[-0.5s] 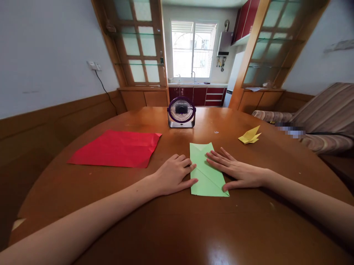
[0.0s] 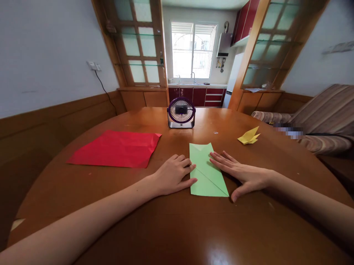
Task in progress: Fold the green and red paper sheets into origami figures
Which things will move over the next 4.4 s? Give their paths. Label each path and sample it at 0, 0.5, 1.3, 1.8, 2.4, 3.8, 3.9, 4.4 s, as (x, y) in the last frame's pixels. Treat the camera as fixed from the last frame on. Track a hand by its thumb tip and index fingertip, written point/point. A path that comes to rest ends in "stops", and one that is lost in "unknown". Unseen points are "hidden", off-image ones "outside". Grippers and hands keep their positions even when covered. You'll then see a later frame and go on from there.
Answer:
green paper sheet: (206, 169) (206, 169) (206, 170) (206, 170) (207, 170) (197, 160) (197, 160) (195, 156)
left hand: (197, 181)/(197, 168) (197, 180)/(197, 168) (197, 182)/(192, 168) (197, 181)/(189, 171) (196, 181)/(199, 170) (181, 173)/(183, 177) (183, 174)/(183, 176) (184, 168)/(176, 174)
right hand: (230, 198)/(211, 159) (208, 173)/(196, 158) (208, 175)/(195, 164) (210, 176)/(197, 163) (211, 167)/(200, 157) (222, 165)/(217, 164) (223, 165)/(217, 165) (220, 159)/(224, 163)

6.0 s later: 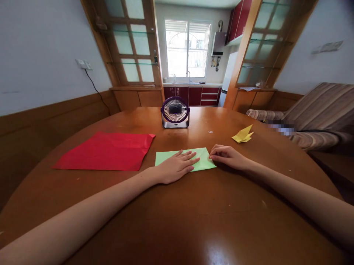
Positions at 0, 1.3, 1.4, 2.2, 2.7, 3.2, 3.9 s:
left hand: (194, 167)/(202, 159) (193, 178)/(202, 166) (193, 179)/(202, 167) (194, 186)/(203, 170) unknown
right hand: (212, 158)/(211, 161) (209, 172)/(197, 158) unknown

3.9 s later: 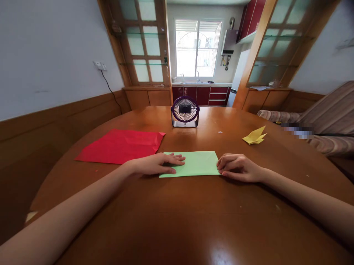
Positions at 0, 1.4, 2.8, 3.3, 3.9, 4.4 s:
left hand: (178, 172)/(187, 164) (171, 178)/(183, 161) (165, 182)/(181, 159) (161, 183)/(179, 157) (173, 174)/(182, 157) (185, 171)/(185, 164)
right hand: (224, 175)/(223, 179) (197, 167)/(185, 155) unknown

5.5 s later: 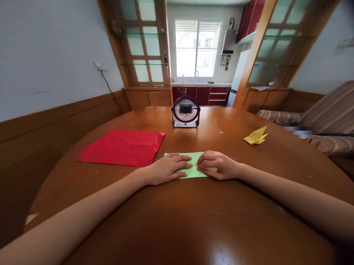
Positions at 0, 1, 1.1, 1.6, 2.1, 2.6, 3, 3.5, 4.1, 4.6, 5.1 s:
left hand: (187, 175)/(192, 169) (187, 176)/(193, 169) (187, 176)/(193, 169) (194, 176)/(192, 169) (203, 179)/(194, 157) (175, 181)/(175, 147) (163, 182)/(171, 145) (191, 171)/(190, 157) (192, 172)/(190, 156) (191, 176)/(185, 155) (188, 176)/(185, 155)
right hand: (204, 172)/(198, 173) (223, 180)/(216, 182) (227, 177)/(223, 182) (231, 162)/(225, 172) (221, 177)/(216, 180) (222, 177)/(217, 180) (211, 173)/(214, 176) (195, 165)/(190, 160) (195, 166)/(189, 158) (194, 174)/(185, 153) (194, 177)/(184, 157)

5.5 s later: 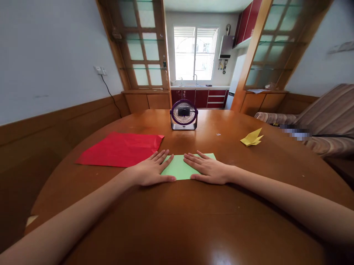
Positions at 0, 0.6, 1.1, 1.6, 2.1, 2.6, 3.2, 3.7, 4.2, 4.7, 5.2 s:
left hand: (176, 179)/(173, 156) (193, 186)/(190, 161) (193, 186)/(190, 162) (188, 180)/(189, 162) (187, 176)/(190, 174) (185, 174)/(183, 171) (184, 174)/(186, 174) (189, 179)/(190, 181) (191, 179)/(196, 166) (193, 197)/(200, 172) (193, 211)/(201, 175)
right hand: (191, 180)/(182, 159) (192, 179)/(185, 157) (201, 179)/(193, 156) (201, 179)/(194, 159) (203, 165)/(195, 161) (211, 189)/(195, 167) (212, 182)/(197, 170) (213, 175)/(203, 174) (222, 181)/(211, 177) (214, 165)/(213, 169) (209, 161)/(214, 166)

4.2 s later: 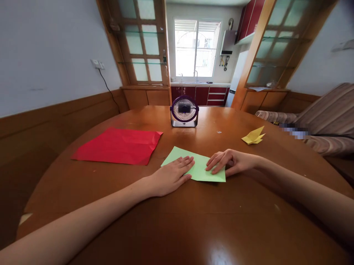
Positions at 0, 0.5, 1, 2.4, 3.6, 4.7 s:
left hand: (191, 177)/(196, 164) (193, 196)/(200, 170) (193, 210)/(202, 173) (195, 207)/(201, 172) (196, 183)/(199, 179) (185, 183)/(190, 183)
right hand: (223, 179)/(212, 176) (215, 163)/(214, 168) (210, 160)/(215, 164) (219, 174)/(209, 172) (202, 158)/(199, 154) (202, 160)/(196, 158)

